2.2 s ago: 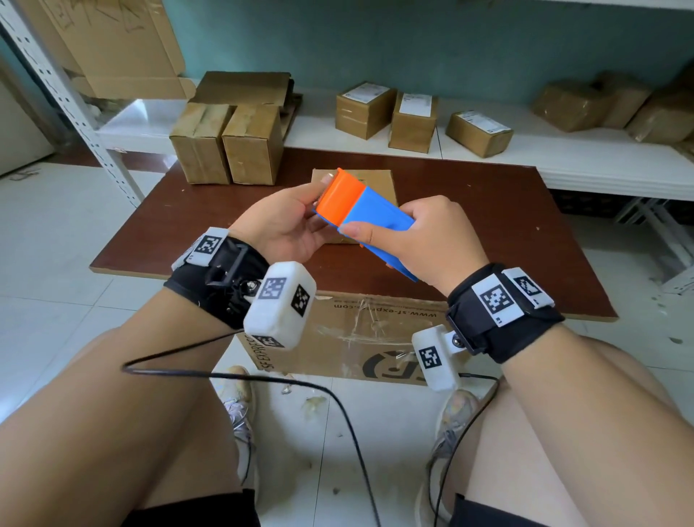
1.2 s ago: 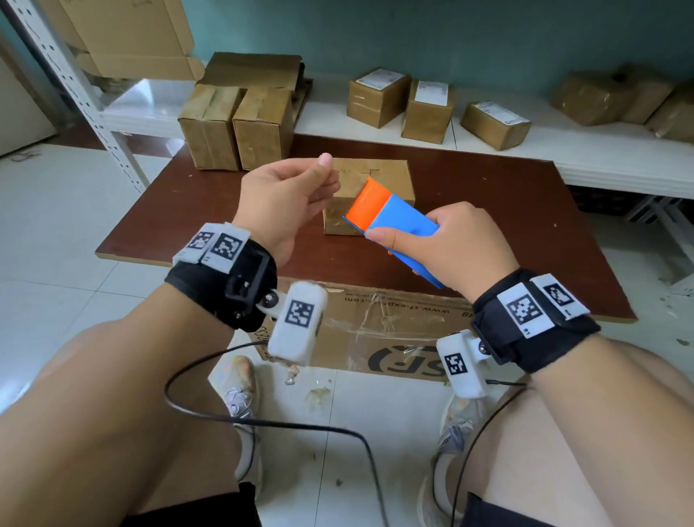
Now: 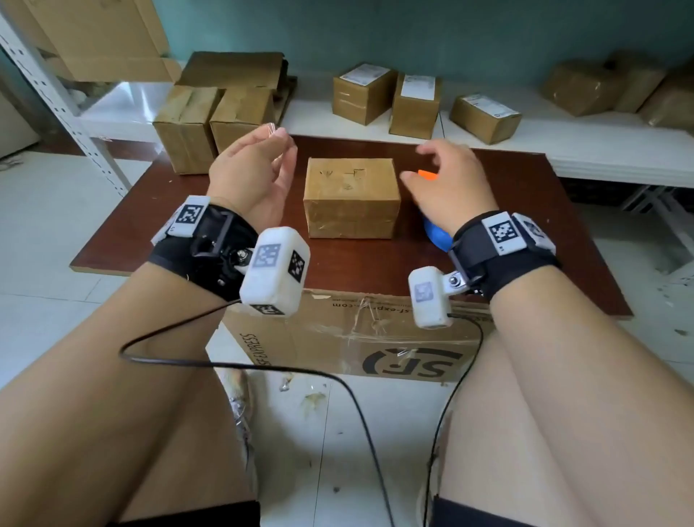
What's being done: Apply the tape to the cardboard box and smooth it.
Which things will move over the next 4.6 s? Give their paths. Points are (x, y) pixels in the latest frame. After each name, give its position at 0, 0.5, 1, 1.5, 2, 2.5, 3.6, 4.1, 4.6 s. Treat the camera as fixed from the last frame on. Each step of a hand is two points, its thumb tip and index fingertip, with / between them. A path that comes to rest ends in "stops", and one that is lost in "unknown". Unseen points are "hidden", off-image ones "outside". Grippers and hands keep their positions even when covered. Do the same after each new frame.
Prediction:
blue and orange tape dispenser: (436, 212) (466, 211) stops
small cardboard box with torn marks: (351, 197) (349, 208) (358, 238) (358, 238) (358, 238) (358, 238) (358, 238) (358, 238) (349, 237)
piece of clear tape: (275, 131) (313, 160) (333, 169) (345, 188) (342, 181) (348, 199) (350, 211) stops
left hand: (282, 135)/(274, 128) (316, 166)/(312, 157) (310, 130)/(328, 152) (345, 168)/(341, 167) (352, 179)/(324, 157) (346, 189)/(340, 193) (345, 203)/(332, 219) (345, 205)/(333, 222) (347, 214)/(330, 216)
right hand: (407, 169)/(419, 147) (366, 194)/(384, 180) (338, 165)/(337, 173) (337, 185)/(353, 192) (353, 193)/(361, 187) (353, 195)/(364, 200) (351, 198)/(372, 215) (353, 202)/(370, 219) (354, 206)/(369, 219)

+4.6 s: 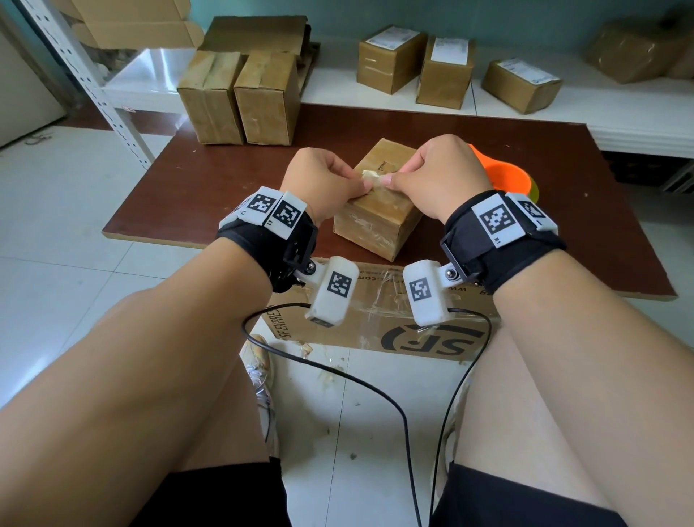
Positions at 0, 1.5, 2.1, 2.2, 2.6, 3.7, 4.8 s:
small cardboard box with torn marks: (380, 202) (351, 80) (405, 64) (402, 101) (399, 174) stops
piece of clear tape: (373, 180) (362, 100) (393, 102) (387, 122) hidden hidden hidden
left hand: (374, 182)/(357, 183) (329, 103)/(335, 126) (358, 115)/(367, 92) (348, 109)/(359, 116) (367, 172)/(358, 188) (360, 168)/(343, 160) (334, 146)/(302, 155)
right hand: (382, 174)/(397, 187) (354, 127)/(415, 53) (430, 82)/(440, 54) (425, 99)/(414, 110) (402, 149)/(414, 166) (371, 190)/(402, 165) (407, 140)/(437, 165)

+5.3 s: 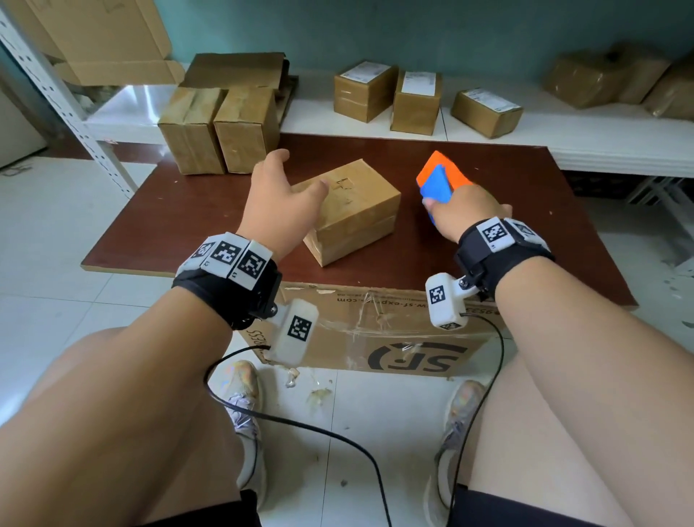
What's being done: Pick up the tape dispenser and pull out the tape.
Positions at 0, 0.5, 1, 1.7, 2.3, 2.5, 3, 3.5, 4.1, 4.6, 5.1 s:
blue and orange tape dispenser: (445, 187) (413, 112) (347, 119) (378, 133) (363, 138) (346, 158) (342, 186) (336, 197) (347, 197) (375, 201) (388, 184)
piece of clear tape: hidden hidden hidden hidden hidden hidden hidden hidden hidden (314, 178) (349, 173)
left hand: (321, 173)/(285, 147) (336, 129)/(351, 136) (313, 137)/(353, 147) (325, 140)/(344, 137) (276, 96)/(319, 117) (310, 125)/(333, 142) (312, 156)/(325, 163) (314, 165)/(320, 173) (310, 168)/(320, 175) (275, 155)/(280, 163) (358, 168)/(355, 160)
right hand: (430, 192)/(455, 216) (448, 102)/(427, 104) (390, 102)/(352, 122) (428, 93)/(368, 124) (390, 97)/(420, 179) (365, 125)/(425, 193) (346, 161)/(416, 205) (340, 177)/(408, 215) (349, 184)/(421, 217) (371, 188)/(438, 223) (378, 165)/(438, 210)

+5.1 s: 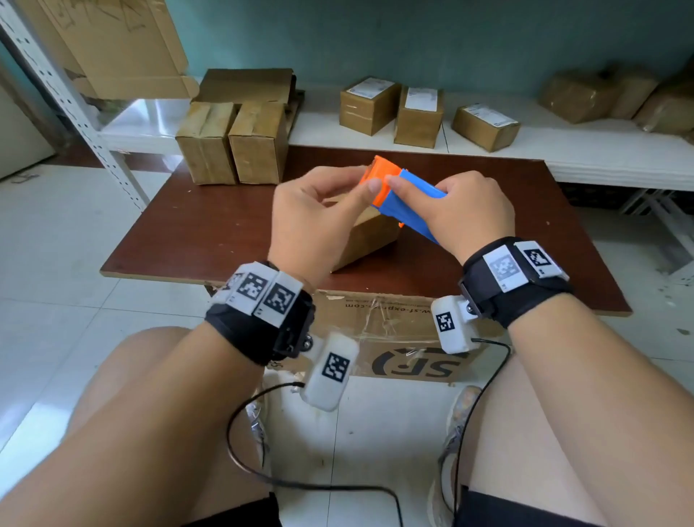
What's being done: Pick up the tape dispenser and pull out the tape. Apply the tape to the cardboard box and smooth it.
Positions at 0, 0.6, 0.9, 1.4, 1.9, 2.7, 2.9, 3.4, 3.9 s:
blue and orange tape dispenser: (406, 199) (453, 195) (466, 213) (485, 217) stops
piece of clear tape: (363, 187) (391, 183) (404, 182) (335, 177) (345, 175) (357, 176) (361, 177) (357, 205) (359, 209)
left hand: (372, 183)/(369, 175) (427, 179)/(431, 179) (398, 170)/(398, 174) (327, 172)/(327, 173) (332, 154)/(342, 170) (344, 171)/(328, 151) (348, 174)/(333, 161) (350, 202)/(337, 197) (352, 207)/(337, 200)
right hand: (389, 179)/(444, 221) (446, 150)/(473, 202) (448, 207)/(474, 209) (392, 219)/(382, 194) (341, 184)/(353, 170) (375, 180)/(372, 163) (379, 185)/(380, 166) (375, 201)/(382, 175) (375, 205)/(379, 181)

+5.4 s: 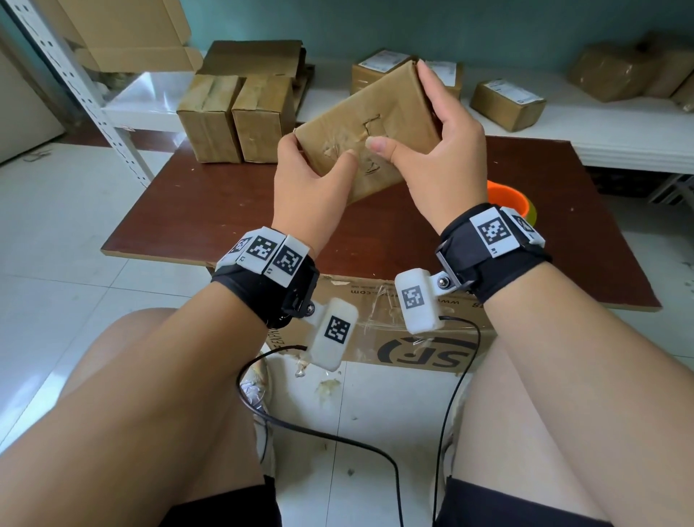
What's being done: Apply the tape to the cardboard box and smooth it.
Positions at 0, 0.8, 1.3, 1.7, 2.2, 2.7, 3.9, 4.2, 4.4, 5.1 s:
small cardboard box with torn marks: (367, 135) (360, 152) (362, 167) (357, 179) (354, 176) (349, 172) (364, 163) (365, 170) (372, 175) (356, 164)
left hand: (351, 147)/(322, 135) (373, 136)/(306, 125) (314, 114)/(311, 129) (364, 163)/(314, 163) (350, 155)/(308, 158) (341, 153)/(305, 154) (357, 165)/(336, 155) (366, 191)/(337, 158) (361, 190)/(337, 152) (355, 137)/(334, 140)
right hand: (375, 142)/(423, 70) (388, 110)/(402, 93) (433, 98)/(410, 130) (392, 125)/(404, 121) (377, 141)/(398, 121) (381, 142)/(386, 130) (378, 121)/(406, 118) (425, 117)/(412, 122) (410, 122)/(412, 139) (391, 157)/(418, 111)

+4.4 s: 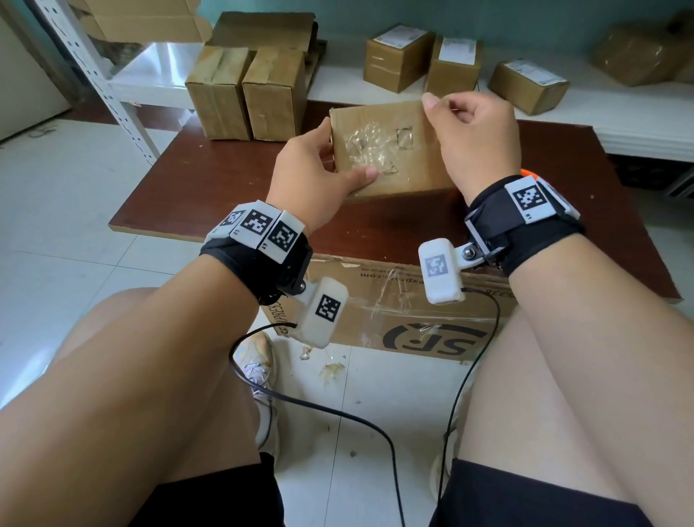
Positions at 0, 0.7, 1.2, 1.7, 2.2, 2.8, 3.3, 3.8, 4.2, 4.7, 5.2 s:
small cardboard box with torn marks: (391, 150) (373, 137) (413, 140) (414, 142) (394, 137) (388, 133) (374, 126) (402, 124) (400, 121) (399, 126) (387, 135)
left hand: (377, 168)/(352, 127) (374, 110)/(351, 113) (377, 120)/(362, 109) (375, 123)/(358, 116) (352, 92)/(348, 112) (360, 97)/(349, 140) (384, 93)/(333, 113) (414, 119)/(379, 114) (372, 96)/(362, 135) (354, 91)/(341, 148) (381, 123)/(371, 140)
right hand: (432, 96)/(432, 116) (410, 133)/(439, 85) (427, 114)/(456, 93) (461, 85)/(457, 103) (450, 79)/(450, 98) (415, 77)/(439, 73) (442, 65)/(427, 102) (441, 78)/(484, 58) (438, 67)/(458, 72) (468, 71)/(453, 88) (422, 95)/(443, 72)

